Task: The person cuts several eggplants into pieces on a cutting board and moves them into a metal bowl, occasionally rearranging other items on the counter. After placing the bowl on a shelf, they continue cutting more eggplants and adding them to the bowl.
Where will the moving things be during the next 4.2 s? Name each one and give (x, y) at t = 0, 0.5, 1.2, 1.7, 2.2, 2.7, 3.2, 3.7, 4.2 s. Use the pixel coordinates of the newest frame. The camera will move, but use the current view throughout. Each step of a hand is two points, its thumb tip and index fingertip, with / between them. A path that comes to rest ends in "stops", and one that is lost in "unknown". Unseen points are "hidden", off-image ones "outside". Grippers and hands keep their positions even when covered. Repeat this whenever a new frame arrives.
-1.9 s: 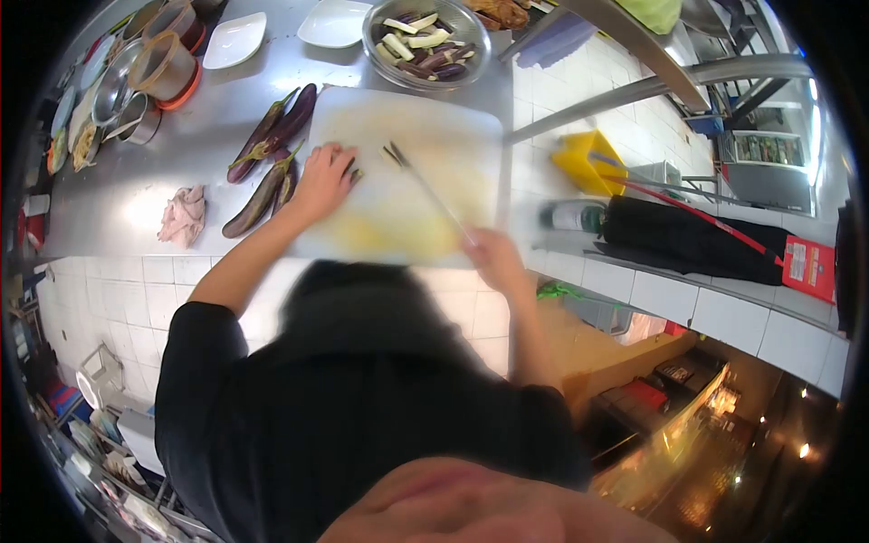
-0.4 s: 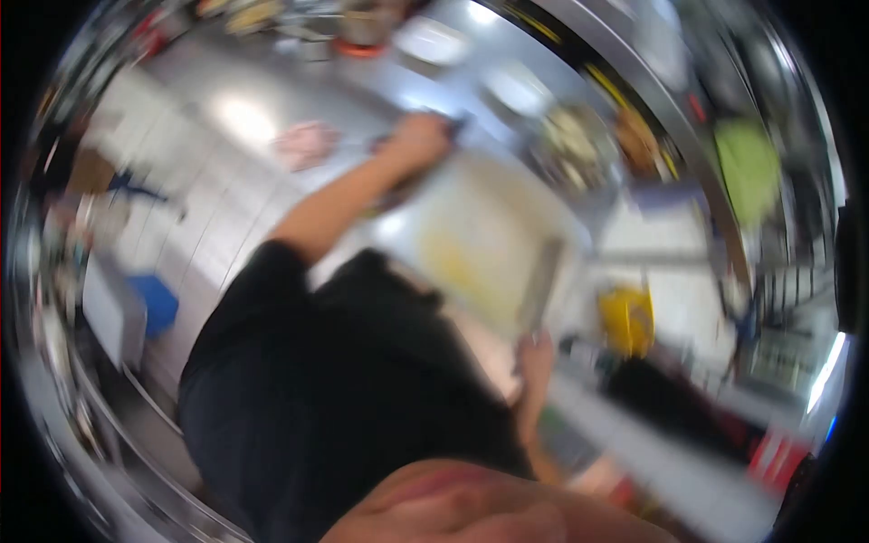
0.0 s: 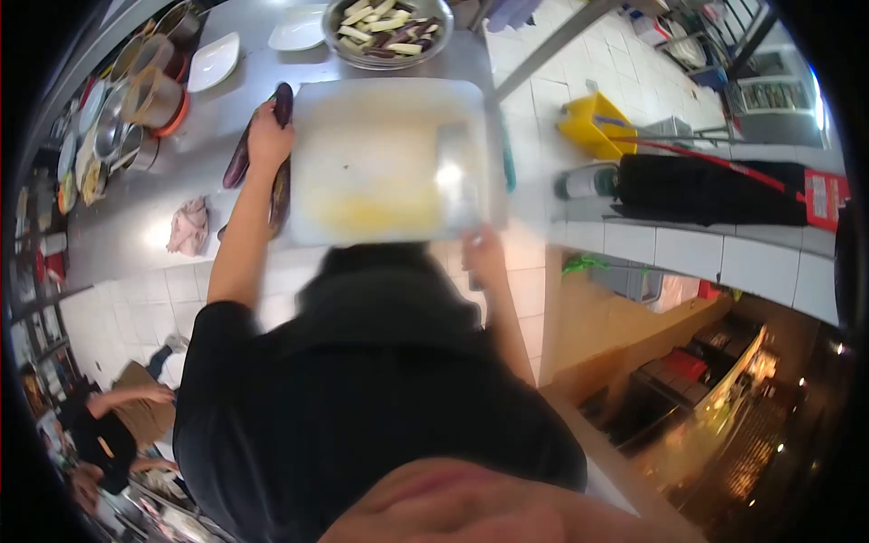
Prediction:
steel cleaver: (459, 183) (492, 175) (485, 171) (473, 191) (442, 193) (397, 208) (478, 249) (491, 196) (505, 176)
plump dark purple eggplant: (277, 125) (417, 192) (420, 194) (421, 193) (419, 187) (410, 179) (414, 171) (435, 182) (437, 187)
left hand: (289, 122)/(274, 101) (408, 205)/(419, 186) (411, 205)/(419, 188) (411, 200)/(419, 185) (407, 194)/(411, 180) (375, 190)/(376, 182) (392, 181)/(394, 160) (440, 191)/(439, 171) (443, 193)/(444, 178)
right hand: (466, 232)/(468, 236) (498, 213)/(495, 227) (492, 209)/(491, 222) (482, 230)/(484, 241) (439, 235)/(436, 246) (390, 248)/(390, 256) (468, 291)/(463, 302) (494, 239)/(495, 243) (511, 220)/(512, 226)

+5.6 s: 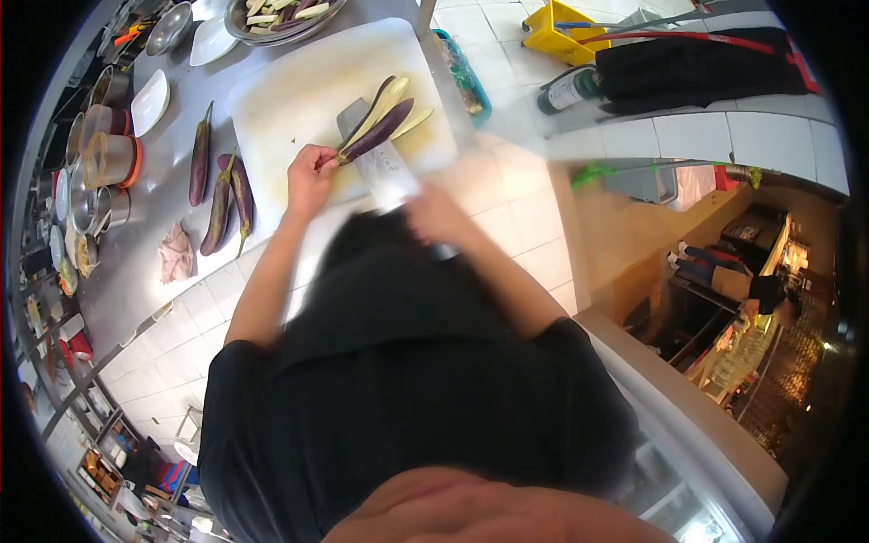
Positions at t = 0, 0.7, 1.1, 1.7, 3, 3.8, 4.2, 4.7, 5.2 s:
steel cleaver: (379, 163) (462, 112) (402, 118) (367, 96) (325, 166) (544, 43) (429, 60) (441, 122) (369, 157)
plump dark purple eggplant: (376, 128) (358, 105) (356, 127) (355, 129) (351, 124) (357, 114) (355, 117) (360, 110) (342, 96)
left hand: (333, 161)/(330, 156) (359, 124)/(348, 102) (362, 137)/(356, 114) (347, 144)/(343, 120) (306, 172)/(311, 160) (475, 85)/(478, 73) (325, 149)/(317, 128) (339, 111)/(331, 86) (363, 114)/(352, 89)
right hand: (403, 200)/(409, 210) (486, 168)/(489, 170) (460, 160)/(459, 152) (410, 133)/(411, 126) (383, 222)/(381, 208) (561, 92)/(561, 86) (485, 105)/(475, 93) (465, 161)/(462, 158) (376, 183)/(376, 181)

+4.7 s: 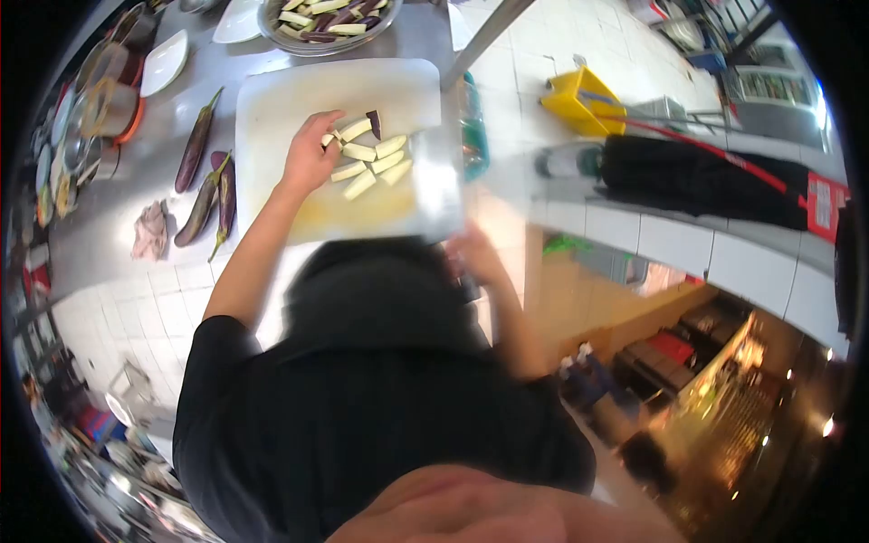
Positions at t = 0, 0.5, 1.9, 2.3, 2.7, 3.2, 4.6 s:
steel cleaver: (437, 187) (358, 207) (403, 180) (431, 181) (427, 191) (443, 186) (381, 193)
plump dark purple eggplant: (363, 155) (349, 138) hidden hidden hidden hidden hidden
long brownish purple eggplant: (201, 210) (201, 210) (207, 197) (314, 158) (342, 149) (365, 188) (357, 174)
left hand: (342, 148)/(342, 118) (364, 161)/(361, 132) (209, 206)/(203, 184) (286, 156)/(287, 146) (342, 160)/(342, 137) (361, 193)/(374, 173) (320, 179)/(324, 169)
right hand: (448, 233)/(446, 228) (358, 237)/(359, 233) (413, 232)/(410, 231) (436, 225)/(431, 222) (434, 229)/(429, 231) (444, 227)/(439, 228) (379, 232)/(377, 237)

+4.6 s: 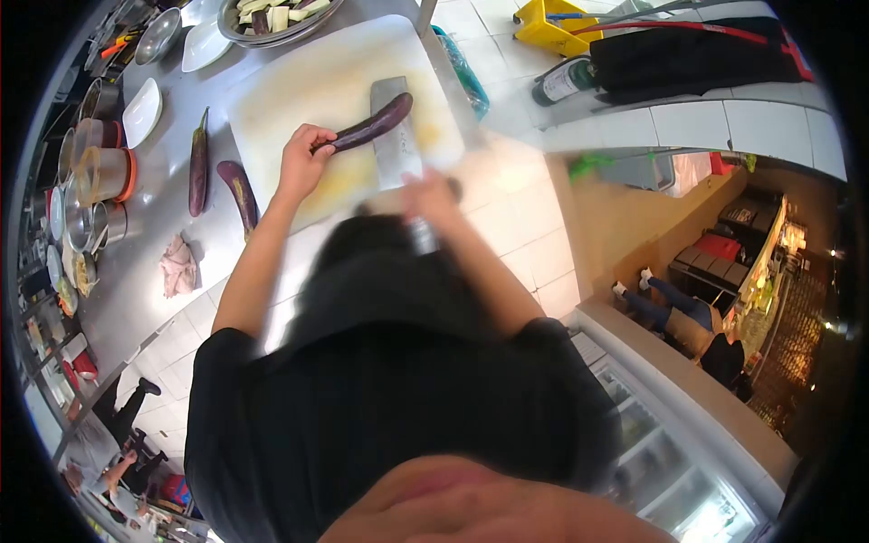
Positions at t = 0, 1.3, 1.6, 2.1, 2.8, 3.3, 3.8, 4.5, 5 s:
steel cleaver: (395, 138) (473, 112) (459, 105) (447, 90) (456, 113) (416, 124) (394, 129) (443, 129) (450, 109)
long brownish purple eggplant: (365, 130) (370, 122) (374, 131) (392, 139) (392, 139) (394, 128) (383, 142) (360, 133) (359, 112)
left hand: (331, 148)/(332, 137) (390, 130)/(380, 103) (392, 136)/(385, 118) (406, 137)/(399, 120) (405, 134)/(399, 120) (400, 133)/(390, 121) (348, 177)/(340, 173) (340, 162)/(319, 144) (361, 130)/(347, 101)
right hand: (406, 176)/(405, 182) (501, 149)/(501, 152) (488, 139)/(489, 141) (478, 127)/(476, 128) (489, 145)/(487, 146) (440, 154)/(442, 160) (416, 161)/(420, 166) (479, 168)/(477, 171) (480, 151)/(483, 154)

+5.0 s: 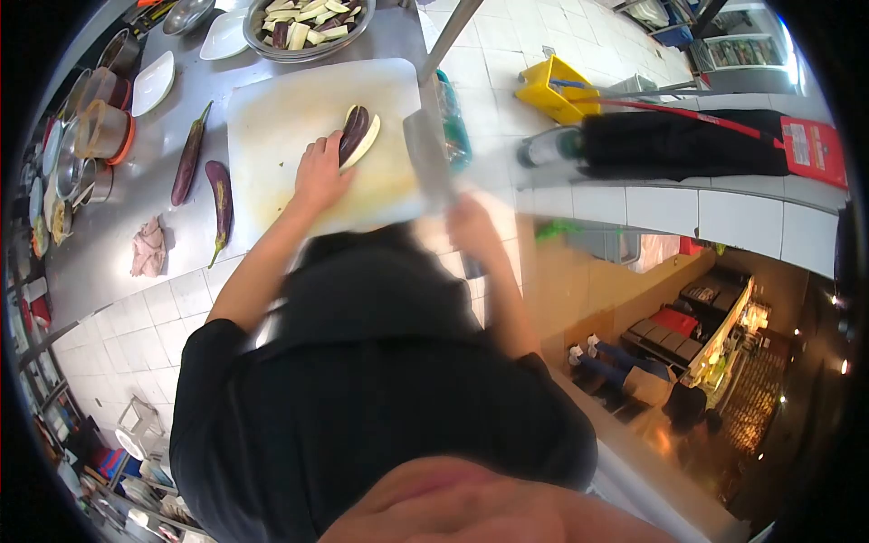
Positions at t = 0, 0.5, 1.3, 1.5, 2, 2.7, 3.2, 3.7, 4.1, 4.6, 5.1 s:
steel cleaver: (429, 166) (380, 155) (342, 170) (333, 153) (315, 192) (532, 142) (391, 133) (373, 202) (321, 119) (402, 173) (405, 180)
long brownish purple eggplant: (346, 148) (348, 158) (347, 157) (351, 155) (346, 153) (350, 150) (345, 147) (353, 144) (304, 46) hidden hidden
left hand: (344, 166)/(337, 135) (345, 171)/(353, 145) (321, 187)/(326, 161) (317, 187)/(320, 164) (297, 199)/(297, 186) (446, 153)/(454, 136) (309, 157)/(310, 135) (371, 164)/(365, 131) (332, 54)/(323, 29) (303, 161)/(318, 155) (311, 176)/(312, 168)
right hand: (447, 211)/(449, 213) (432, 204)/(433, 197) (384, 227)/(384, 222) (368, 209)/(369, 204) (354, 247)/(355, 238) (530, 198)/(533, 194) (436, 186)/(431, 167) (383, 227)/(381, 221) (334, 145)/(332, 134) (416, 220)/(414, 215) (415, 227)/(415, 221)

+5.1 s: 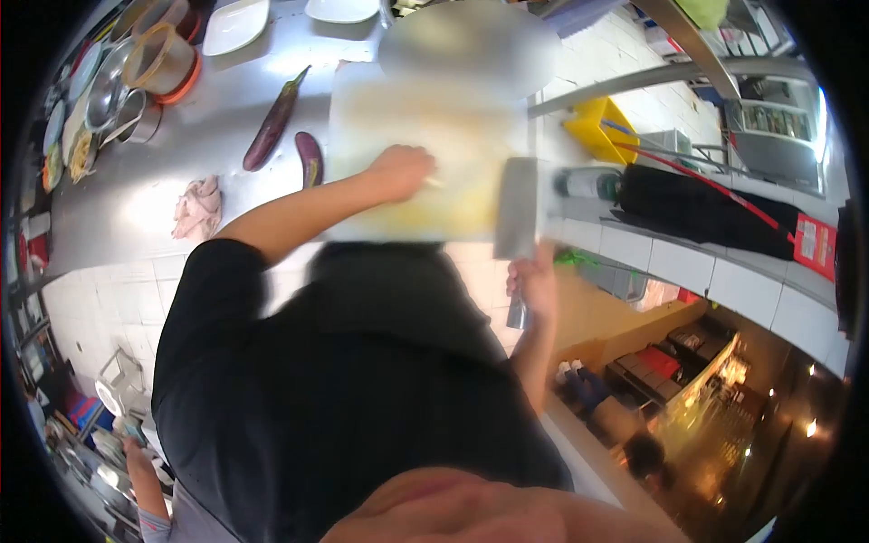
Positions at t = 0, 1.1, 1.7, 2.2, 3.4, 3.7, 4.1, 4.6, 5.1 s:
steel cleaver: (516, 212) (517, 208) (511, 174) (494, 201) (416, 209) (513, 212) (500, 194) (533, 178) (521, 172)
curved purple eggplant with a scar: (312, 167) (313, 170) (468, 197) (467, 196) (445, 178) (454, 173) (473, 186) (490, 201) (492, 200)
left hand: (415, 179)/(419, 172) (317, 169)/(295, 151) (441, 205)/(458, 188) (441, 202)/(458, 187) (395, 196)/(399, 192) (422, 178)/(425, 158) (459, 197)/(462, 168) (475, 200)/(476, 184) (476, 198)/(475, 182)
right hand: (518, 257)/(517, 251) (517, 255)/(516, 248) (517, 207)/(510, 210) (506, 232)/(499, 236) (430, 247)/(428, 247) (510, 251)/(506, 255) (503, 237)/(505, 243) (535, 222)/(536, 229) (524, 211)/(524, 218)

